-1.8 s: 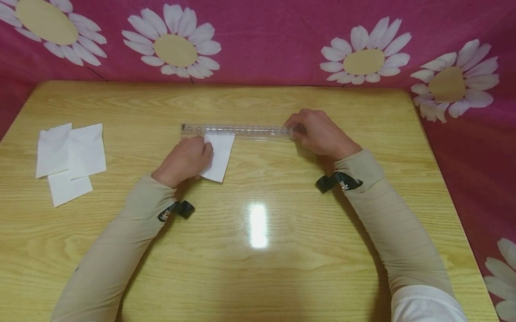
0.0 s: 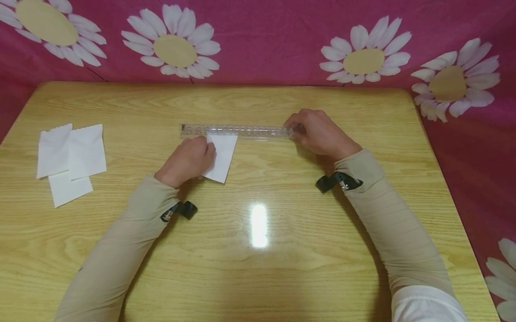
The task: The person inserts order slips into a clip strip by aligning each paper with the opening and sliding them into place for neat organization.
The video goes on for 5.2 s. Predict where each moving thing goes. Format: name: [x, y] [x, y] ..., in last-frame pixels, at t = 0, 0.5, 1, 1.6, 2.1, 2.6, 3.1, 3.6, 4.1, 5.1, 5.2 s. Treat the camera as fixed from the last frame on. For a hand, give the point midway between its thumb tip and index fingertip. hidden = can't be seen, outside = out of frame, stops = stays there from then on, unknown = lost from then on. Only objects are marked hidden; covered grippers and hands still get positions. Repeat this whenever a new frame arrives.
white paper order slip: [218, 157] [219, 156] [221, 156] [222, 156] [223, 154] [224, 153] [225, 153] [227, 153] stops
left hand: [215, 151] [216, 151] [218, 151] [219, 152] [221, 152] [222, 150] [224, 150] [225, 150] [227, 150] stops

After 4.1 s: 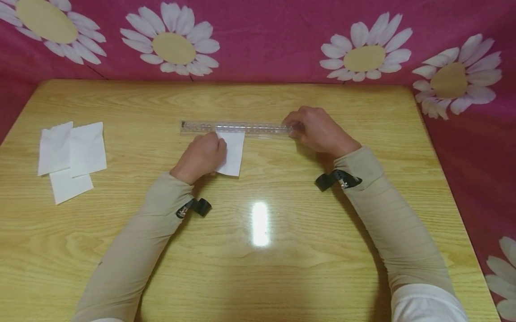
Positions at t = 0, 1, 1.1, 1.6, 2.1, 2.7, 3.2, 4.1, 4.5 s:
left hand: [227, 148] [229, 149] [229, 149] [231, 149] [232, 149] [233, 148] [234, 148] stops

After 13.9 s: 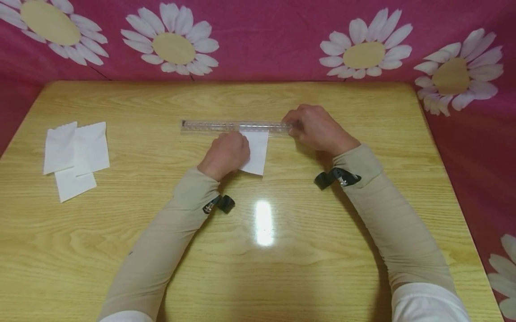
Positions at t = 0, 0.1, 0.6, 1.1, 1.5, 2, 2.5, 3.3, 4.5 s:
white paper order slip: [252, 149] [252, 149] [254, 150] [255, 150] [256, 150] [257, 150] [258, 150] [260, 149] [264, 150]
left hand: [248, 149] [249, 149] [250, 150] [251, 149] [252, 148] [253, 149] [255, 149] [256, 148] [261, 150]

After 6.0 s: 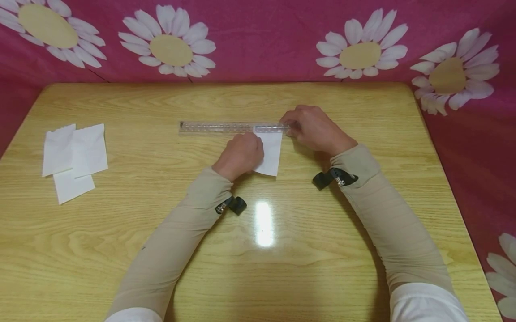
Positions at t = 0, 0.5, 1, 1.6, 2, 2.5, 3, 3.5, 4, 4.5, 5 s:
left hand: [261, 149] [262, 151] [259, 148] [262, 153] [263, 156] [266, 154] [268, 155] [269, 155] stops

